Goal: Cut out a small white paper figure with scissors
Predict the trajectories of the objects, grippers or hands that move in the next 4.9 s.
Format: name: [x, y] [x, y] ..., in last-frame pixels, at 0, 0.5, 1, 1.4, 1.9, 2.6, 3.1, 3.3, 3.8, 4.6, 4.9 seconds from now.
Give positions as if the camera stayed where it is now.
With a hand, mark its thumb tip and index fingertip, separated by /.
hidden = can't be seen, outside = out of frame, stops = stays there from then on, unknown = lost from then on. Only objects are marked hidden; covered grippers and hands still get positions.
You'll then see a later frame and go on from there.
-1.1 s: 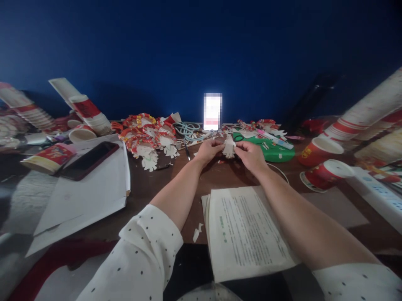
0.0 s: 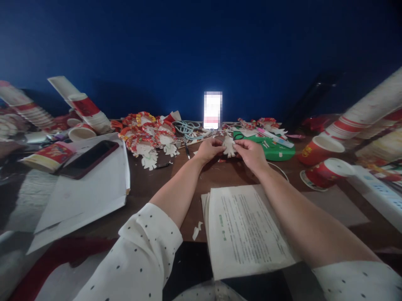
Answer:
right hand: [232, 144]/[231, 143] [231, 144]/[231, 143] [232, 145]/[230, 144] [233, 146]/[230, 144] [231, 147]/[230, 144] [226, 146]/[229, 152] [228, 145]/[232, 153] stops

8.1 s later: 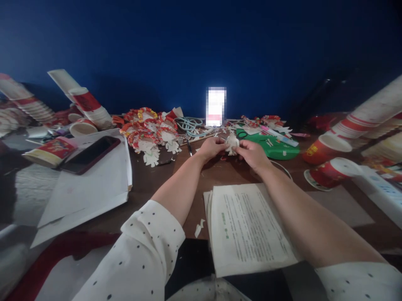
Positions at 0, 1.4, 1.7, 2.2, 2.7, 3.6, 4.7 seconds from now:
right hand: [232, 147]/[232, 150] [235, 142]/[234, 145] [234, 142]/[233, 144] [237, 140]/[236, 144] [238, 139]/[238, 144] stops

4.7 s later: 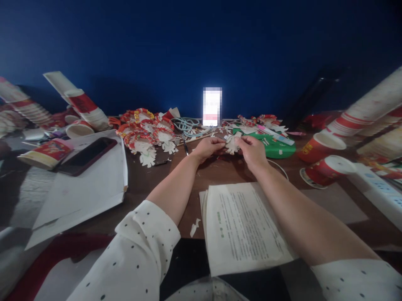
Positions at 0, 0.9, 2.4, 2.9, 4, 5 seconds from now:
left hand: [229, 145]/[227, 144] [230, 146]/[226, 144] [228, 144]/[227, 145] [229, 148]/[228, 147] [223, 144]/[222, 143] [221, 143]/[223, 143]

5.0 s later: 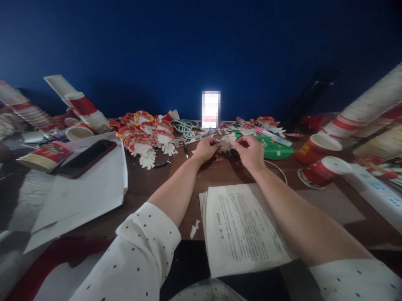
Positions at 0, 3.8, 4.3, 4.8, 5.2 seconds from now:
small white paper figure: [227, 143] [213, 145] [215, 144] stops
white marker pen with green end: hidden hidden hidden [239, 143] [251, 109]
left hand: [220, 145]/[222, 145] [210, 142]/[212, 142] [211, 142]/[213, 141] [211, 142]/[213, 142] [216, 141]/[218, 141]
right hand: [232, 140]/[236, 143] [239, 142]/[236, 143] [230, 145]/[229, 144] [246, 148]/[247, 144] [238, 115]/[235, 118]

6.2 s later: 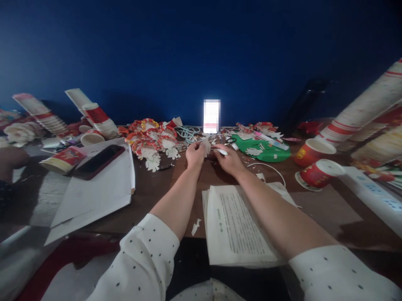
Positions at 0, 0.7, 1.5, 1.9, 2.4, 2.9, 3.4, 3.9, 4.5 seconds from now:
small white paper figure: [205, 147] [212, 164] stops
white marker pen with green end: [221, 151] [226, 148] [227, 146] [229, 152] [231, 152] [228, 146] [226, 149] stops
left hand: [203, 145]/[204, 143] [205, 159]/[204, 157] [213, 173]/[215, 176] [214, 174]/[216, 171] [216, 174]/[217, 170] [214, 176]/[217, 170] [214, 172]/[216, 166] [213, 173]/[215, 172] [213, 175]/[215, 174]
right hand: [215, 150]/[211, 147] [221, 147]/[217, 144] [222, 145]/[219, 142] [218, 149]/[217, 150] [222, 149]/[220, 149] [223, 156]/[230, 132] [225, 145]/[224, 136] [218, 147]/[217, 148] [217, 149]/[217, 151]

